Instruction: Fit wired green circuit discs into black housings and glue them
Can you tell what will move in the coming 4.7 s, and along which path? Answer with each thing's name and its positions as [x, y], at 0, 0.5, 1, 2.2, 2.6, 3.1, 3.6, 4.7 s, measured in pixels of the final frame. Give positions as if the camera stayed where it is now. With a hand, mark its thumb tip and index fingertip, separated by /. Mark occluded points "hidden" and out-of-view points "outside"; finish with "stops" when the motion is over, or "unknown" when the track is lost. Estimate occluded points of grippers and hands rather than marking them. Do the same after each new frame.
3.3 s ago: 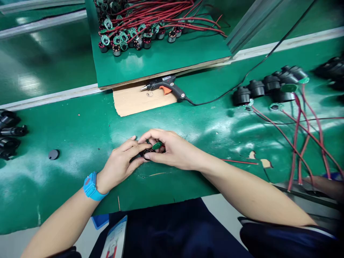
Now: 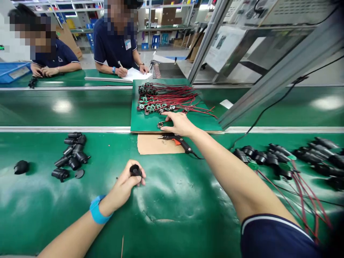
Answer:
black plastic housing: [135, 171] [136, 184] [142, 189] [151, 199] [155, 201] [155, 203] [156, 197] [117, 157]
wired green circuit disc: [163, 124] [158, 186] [172, 186] [173, 193] [168, 190] [165, 192] [165, 193] [128, 159]
left hand: [141, 174]/[141, 171] [149, 191]/[155, 175] [163, 202]/[158, 187] [165, 215]/[162, 196] [164, 216]/[163, 197] [161, 210]/[165, 195] [160, 207]/[168, 194] [87, 153]/[77, 152]
right hand: [161, 128]/[160, 116] [160, 188]/[152, 179] [169, 189]/[173, 187] [168, 194]/[168, 191] [169, 192]/[160, 183] [167, 198]/[159, 180] [159, 201]/[155, 183] [168, 165]/[165, 159]

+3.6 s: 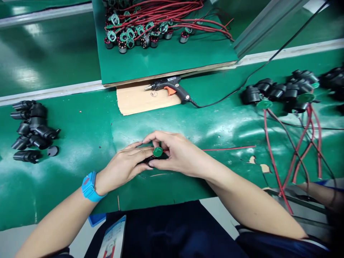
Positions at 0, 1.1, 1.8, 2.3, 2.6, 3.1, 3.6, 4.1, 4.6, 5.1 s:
black plastic housing: [148, 158] [95, 124] stops
wired green circuit disc: [157, 152] [108, 124] stops
black plastic housing: hidden [36, 135] [70, 118] [93, 132] [98, 133] [107, 155] [131, 163] [141, 168] [142, 165] [141, 162]
wired green circuit disc: hidden [177, 16] [172, 40] [161, 42] [136, 77] [117, 180] [168, 161] [155, 167] [152, 155] [147, 154]
left hand: [153, 167]/[160, 153] [44, 127]/[34, 129] [76, 124]/[70, 111] [107, 132]/[108, 128] [106, 129]/[117, 121] [114, 167]/[128, 154] [144, 176]/[139, 160] [153, 188]/[150, 166] [148, 179]/[154, 158] [146, 171]/[150, 151]
right hand: [150, 162]/[144, 146] [158, 121]/[155, 114] [172, 51]/[169, 47] [158, 56]/[156, 45] [126, 90]/[117, 71] [144, 162]/[110, 151] [153, 158]/[150, 152] [148, 170]/[140, 163] [153, 157]/[138, 154] [157, 156]/[138, 149]

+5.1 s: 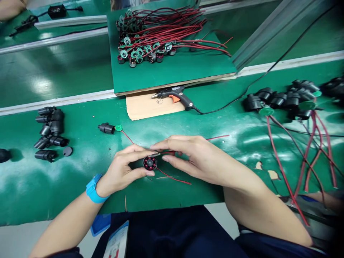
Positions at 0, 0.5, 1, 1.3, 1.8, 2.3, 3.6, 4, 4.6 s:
black plastic housing: [149, 163] [150, 157] [123, 151] [108, 136] stops
wired green circuit disc: [155, 154] [154, 147] [136, 145] [120, 131] stops
black plastic housing: hidden hidden hidden hidden [65, 131] [89, 125] [144, 169] [148, 169] [148, 166]
wired green circuit disc: hidden hidden hidden hidden [196, 54] [187, 51] [161, 164] [159, 163] [156, 158]
left hand: [153, 172]/[157, 153] [150, 162]/[154, 153] [131, 159]/[131, 147] [84, 131]/[84, 125] [70, 133]/[68, 125] [93, 129]/[88, 120] [158, 186]/[153, 165] [156, 186]/[158, 167] [152, 179]/[152, 162]
right hand: [164, 157]/[147, 150] [152, 160]/[145, 145] [144, 168]/[140, 145] [150, 151]/[145, 142] [190, 59]/[189, 58] [182, 57]/[188, 50] [156, 182]/[148, 165] [159, 171]/[144, 157] [161, 162]/[144, 156]

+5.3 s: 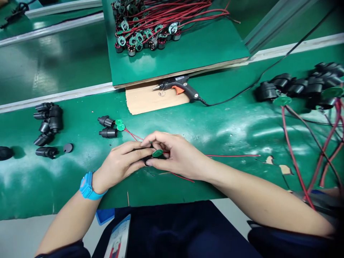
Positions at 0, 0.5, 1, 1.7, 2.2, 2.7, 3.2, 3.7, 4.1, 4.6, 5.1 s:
black plastic housing: [147, 157] [115, 156] [108, 142] stops
wired green circuit disc: [157, 153] [129, 149] [117, 136] stops
black plastic housing: hidden hidden [51, 125] [62, 115] [92, 127] [120, 141] [144, 161] [147, 161] [146, 161] [129, 176] [131, 173]
wired green circuit disc: hidden hidden hidden [160, 40] [162, 46] [179, 84] [166, 160] [153, 149] [151, 152] [141, 166] [143, 164]
left hand: [146, 162]/[153, 152] [126, 163]/[125, 153] [62, 122]/[52, 123] [74, 116]/[67, 109] [102, 131]/[104, 119] [131, 150]/[129, 133] [151, 165]/[150, 152] [154, 170]/[150, 155] [152, 168]/[148, 152] [137, 178]/[137, 169] [136, 176]/[137, 168]
right hand: [149, 162]/[143, 149] [148, 171]/[140, 149] [158, 113]/[157, 107] [160, 41]/[161, 37] [163, 48]/[158, 49] [175, 75]/[180, 70] [157, 160]/[152, 156] [159, 153]/[153, 151] [159, 156]/[149, 150] [142, 178]/[128, 166] [135, 176]/[128, 164]

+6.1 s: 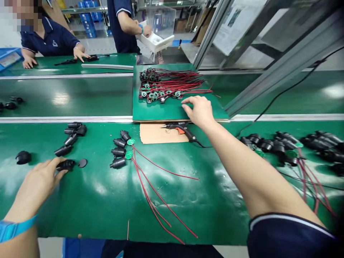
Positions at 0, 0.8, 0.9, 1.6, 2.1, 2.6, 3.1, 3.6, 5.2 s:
black plastic housing: [66, 166] [126, 157] [126, 159] [126, 158] [147, 178] [149, 180] [151, 183] [154, 184] [125, 185]
wired green circuit disc: hidden [177, 96] [177, 96] [169, 103] [194, 194] [183, 174] [164, 178] [162, 175] [135, 176]
left hand: [69, 168]/[69, 164] [125, 152]/[127, 150] [127, 153]/[128, 153] [131, 158]/[131, 152] [153, 188]/[150, 172] [154, 188]/[156, 175] [156, 189]/[157, 177] [159, 189]/[159, 176] [129, 190]/[130, 180]
right hand: [184, 106]/[182, 104] [177, 97]/[177, 96] [178, 99]/[177, 94] [168, 103]/[167, 102] [194, 189]/[177, 187] [173, 172]/[169, 169] [164, 181]/[159, 174] [165, 180]/[158, 173] [146, 208]/[140, 179]

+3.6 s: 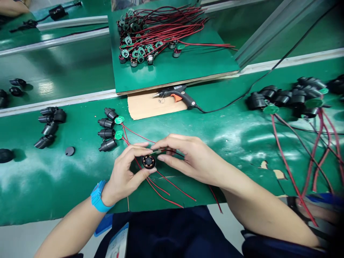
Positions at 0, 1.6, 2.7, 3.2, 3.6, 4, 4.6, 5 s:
black plastic housing: [148, 162] [119, 166] [109, 155] stops
wired green circuit disc: [156, 151] [128, 156] [118, 145] stops
black plastic housing: hidden outside [56, 74] [44, 111] [52, 114] hidden hidden hidden
black plastic housing: hidden hidden hidden [34, 96] [46, 97] [34, 79] [127, 181] [129, 165]
wired green circuit disc: [181, 47] [181, 47] [181, 47] [181, 47] [178, 53] [170, 59] [169, 101] [167, 151]
left hand: [153, 166]/[152, 153] [123, 171]/[122, 161] [68, 75]/[61, 76] [53, 110]/[52, 106] [55, 96]/[53, 94] [45, 82]/[46, 82] [145, 172]/[163, 161] [152, 171]/[143, 155]
right hand: [159, 157]/[150, 151] [143, 185]/[132, 159] [152, 139]/[146, 132] [182, 52]/[185, 43] [181, 51]/[178, 48] [173, 58]/[170, 56] unknown

